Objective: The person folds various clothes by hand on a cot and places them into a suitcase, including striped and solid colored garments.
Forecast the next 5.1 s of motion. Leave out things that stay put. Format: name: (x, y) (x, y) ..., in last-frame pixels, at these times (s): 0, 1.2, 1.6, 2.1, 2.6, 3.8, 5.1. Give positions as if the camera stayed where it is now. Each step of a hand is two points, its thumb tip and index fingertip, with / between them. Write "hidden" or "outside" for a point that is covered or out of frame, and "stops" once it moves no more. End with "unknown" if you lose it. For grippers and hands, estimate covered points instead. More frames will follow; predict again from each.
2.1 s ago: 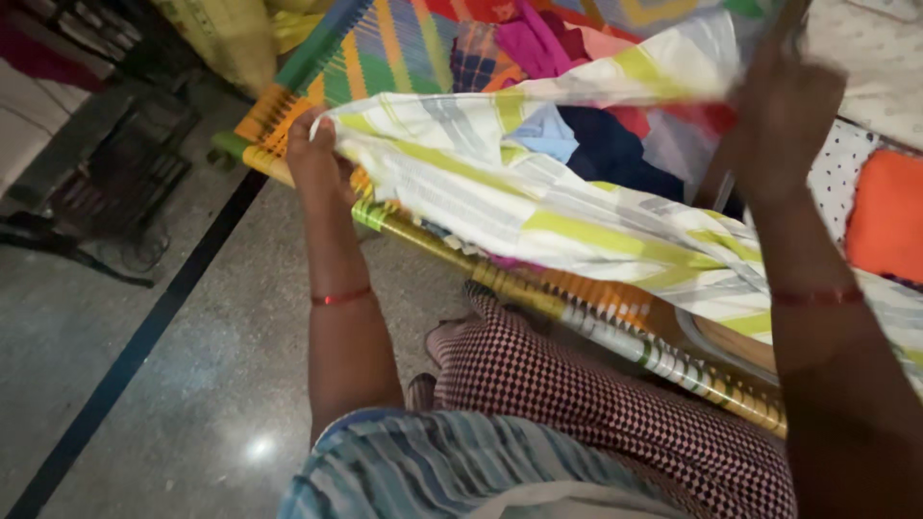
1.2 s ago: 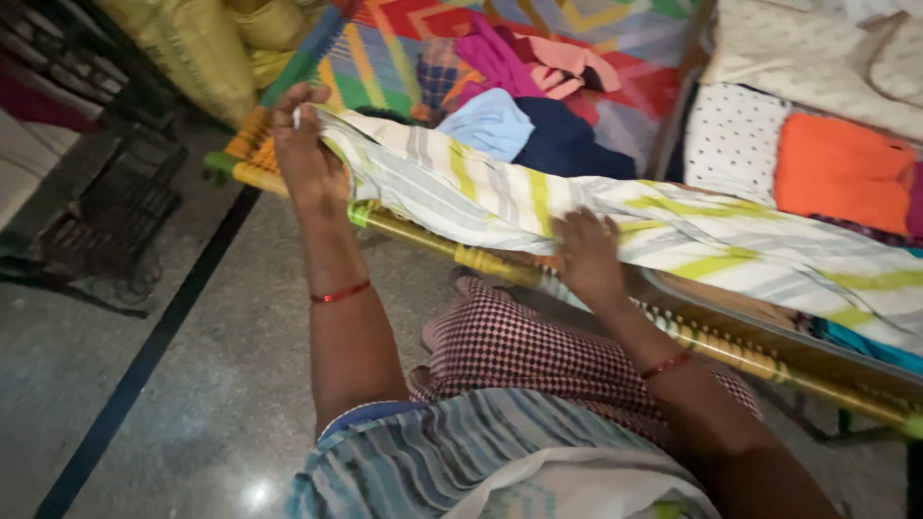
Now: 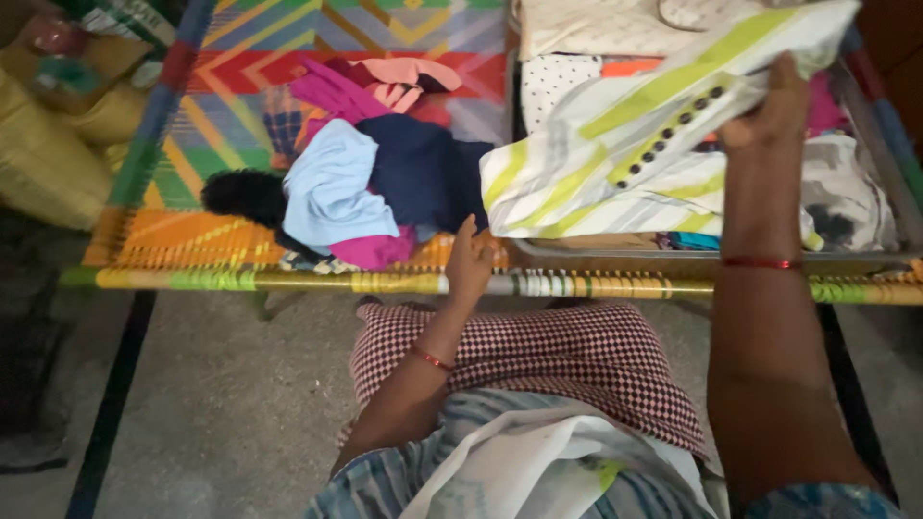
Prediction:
white garment with lime and grey stripes: (627, 151) (670, 147) (652, 199) (692, 191) (652, 194) (629, 199) (628, 199)
left hand: (489, 244)/(469, 215) (511, 219)/(519, 177) (537, 235)/(532, 205) (550, 175)/(545, 135) (521, 159)/(518, 143) (489, 192)/(478, 176) (488, 178)/(496, 177)
right hand: (784, 55)/(755, 33) (846, 34)/(817, 15) (799, 191)/(777, 172) (859, 173)/(833, 143) (790, 180)/(786, 168) (731, 181)/(744, 155) (691, 144)/(696, 149)

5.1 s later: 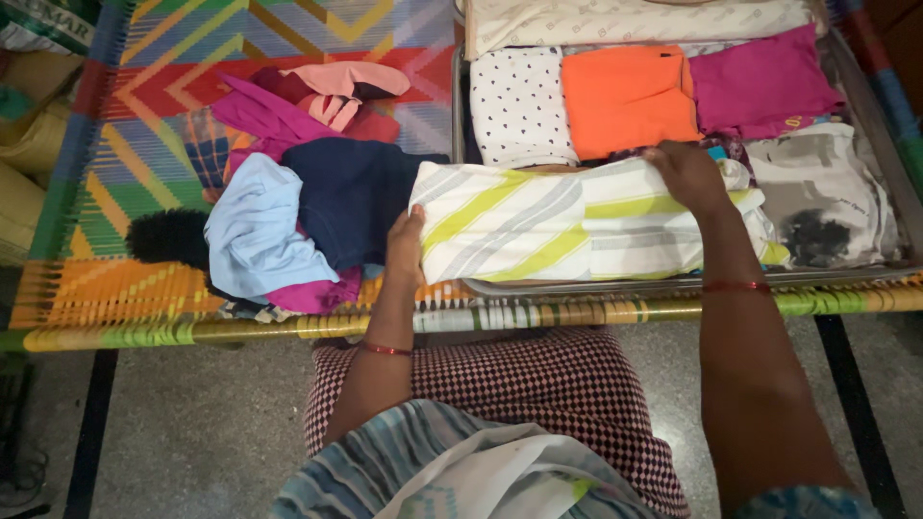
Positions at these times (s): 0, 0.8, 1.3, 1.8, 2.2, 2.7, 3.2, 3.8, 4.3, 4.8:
white garment with lime and grey stripes: (577, 223) (580, 220) (541, 223) (536, 241) (535, 242) (538, 249) (531, 257) (513, 244) (615, 191) (614, 225)
left hand: (419, 209)/(431, 204) (447, 239)/(427, 204) (395, 239)/(392, 205) (388, 251)/(379, 229) (400, 254)/(373, 232) (406, 252)/(411, 244) (401, 238)/(425, 238) (384, 205)/(395, 191) (600, 146)/(588, 105) (552, 242)/(514, 209)
right hand: (646, 157)/(653, 160) (683, 181)/(692, 171) (661, 249)/(677, 217) (522, 255)/(529, 219) (518, 243)/(546, 205) (421, 316)/(436, 261) (419, 316)/(400, 296) (427, 303)/(443, 252) (596, 242)/(593, 231) (614, 251)/(610, 239)

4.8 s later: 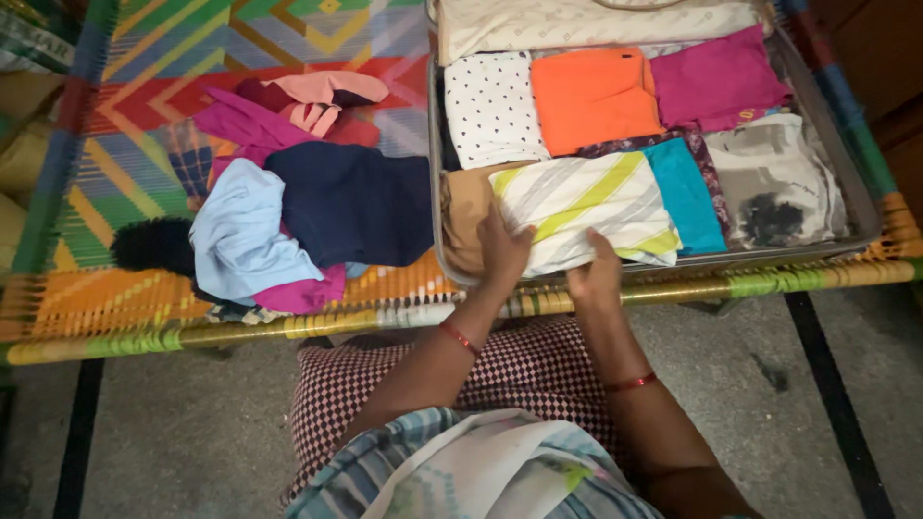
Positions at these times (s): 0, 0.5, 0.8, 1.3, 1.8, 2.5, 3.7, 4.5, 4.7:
white garment with lime and grey stripes: (588, 209) (585, 211) (597, 217) (562, 185) (506, 197) (510, 317) (511, 339) (469, 263) (456, 252)
left hand: (531, 229)/(494, 200) (534, 220)/(502, 202) (544, 194)/(541, 195) (522, 153)/(531, 148) (474, 169)/(453, 190) (469, 257)/(468, 223) (500, 344)/(503, 267) (433, 219)/(455, 224) (421, 214)/(449, 218)
right hand: (590, 234)/(586, 223) (554, 267)/(554, 249) (580, 281)/(574, 269) (616, 247)/(666, 226) (558, 247)/(560, 186) (560, 258)/(530, 226) (569, 276)/(532, 244) (489, 340)/(511, 303) (514, 327)/(497, 302)

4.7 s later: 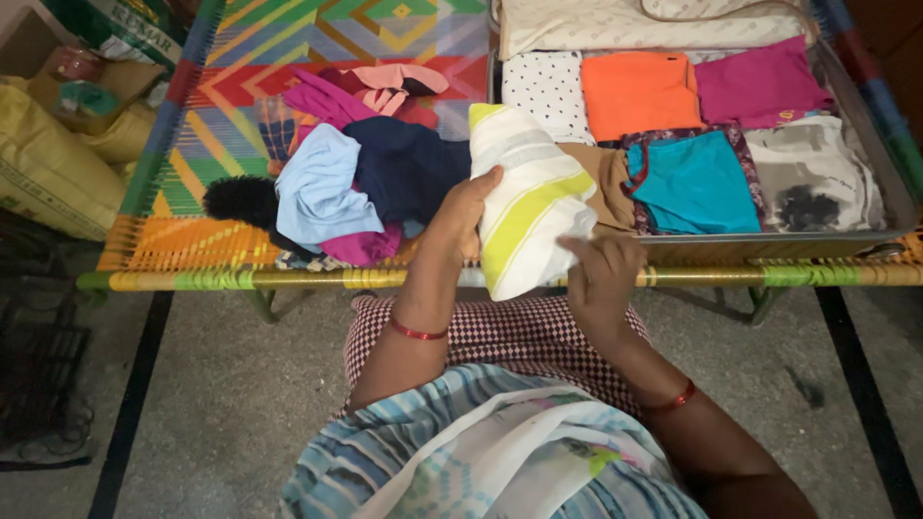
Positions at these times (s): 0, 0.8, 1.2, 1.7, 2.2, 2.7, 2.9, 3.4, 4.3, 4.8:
white garment with lime and grey stripes: (528, 202) (540, 226) (543, 224) (552, 223) (535, 258) (680, 242) (732, 212) (673, 214) (720, 74) (556, 178)
left hand: (499, 170)/(519, 180) (531, 200)/(549, 201) (509, 178)/(537, 180) (494, 178)/(523, 176) (477, 211)/(496, 215) (487, 217)/(494, 214) (500, 221)/(500, 212) (548, 246)/(548, 222) (535, 263)/(547, 244) (532, 267)/(546, 249)
right hand: (577, 267)/(565, 241) (578, 234)/(587, 192) (570, 243)/(545, 235) (602, 236)/(561, 226) (605, 269)/(590, 252) (723, 231)/(724, 210) (775, 208)/(776, 189) (716, 208)/(711, 196) (739, 87)/(770, 51) (584, 241)/(546, 219)

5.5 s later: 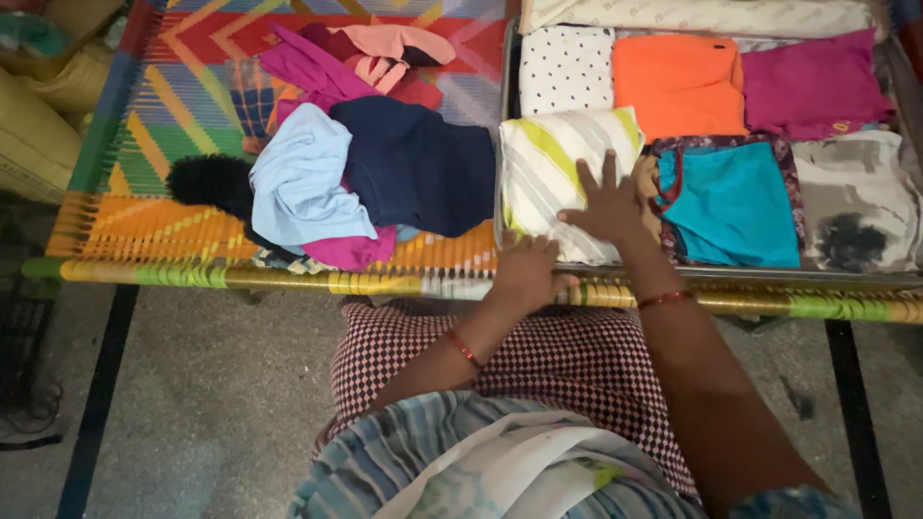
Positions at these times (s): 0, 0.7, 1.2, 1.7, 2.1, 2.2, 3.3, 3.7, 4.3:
white garment with lime and grey stripes: (570, 180) (577, 184) (585, 164) (596, 152) (608, 163) (608, 163) (579, 169) stops
left hand: (573, 280)/(555, 244) (579, 272)/(562, 244) (590, 296)/(602, 244) (604, 290)/(606, 241) (599, 294)/(614, 241) (596, 294)/(612, 244) (589, 298)/(601, 258) (586, 282)/(597, 260) (587, 281)/(598, 261)
right hand: (564, 207)/(584, 157) (606, 195)/(618, 163) (520, 177)/(525, 135) (550, 165)/(549, 135) (619, 242)/(624, 246) (619, 245)/(627, 250) (580, 146)/(598, 125) (575, 144)/(594, 114) (524, 163)/(523, 136)

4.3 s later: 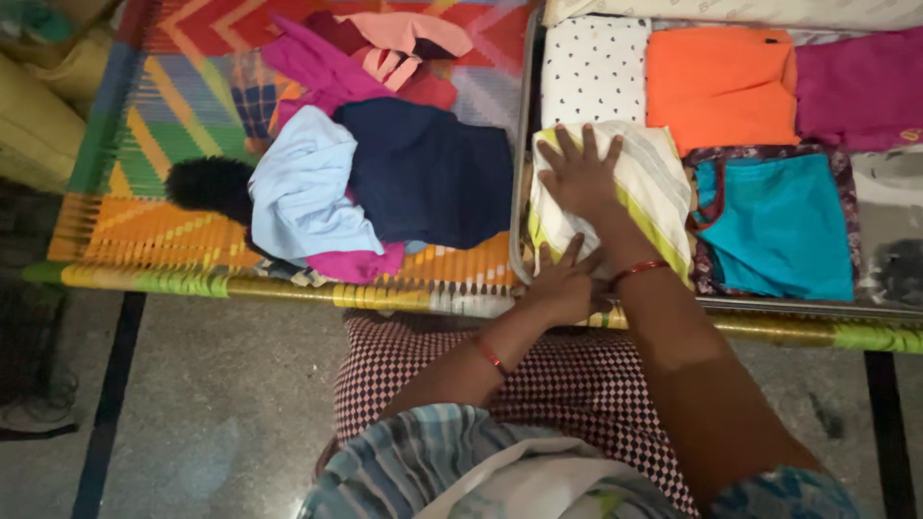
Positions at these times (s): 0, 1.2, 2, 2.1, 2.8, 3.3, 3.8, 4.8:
white garment with lime and grey stripes: (609, 202) (619, 235) stops
navy blue garment: (428, 173) (432, 169) (484, 202) (528, 228) (550, 322) (643, 271) (672, 262) (660, 265)
left hand: (609, 311)/(622, 288) (416, 213)/(405, 234) (532, 220)/(544, 194) (593, 269)/(594, 232) (692, 430)/(708, 386) (623, 380)/(639, 324) (509, 285)/(481, 258) (468, 251)/(452, 252)
right hand: (543, 173)/(544, 142) (588, 254)/(588, 225) (594, 257)/(594, 235) (629, 253)/(624, 229) (623, 421)/(603, 367) (899, 250)/(891, 223) (884, 301)/(858, 292) (616, 326)/(610, 308)

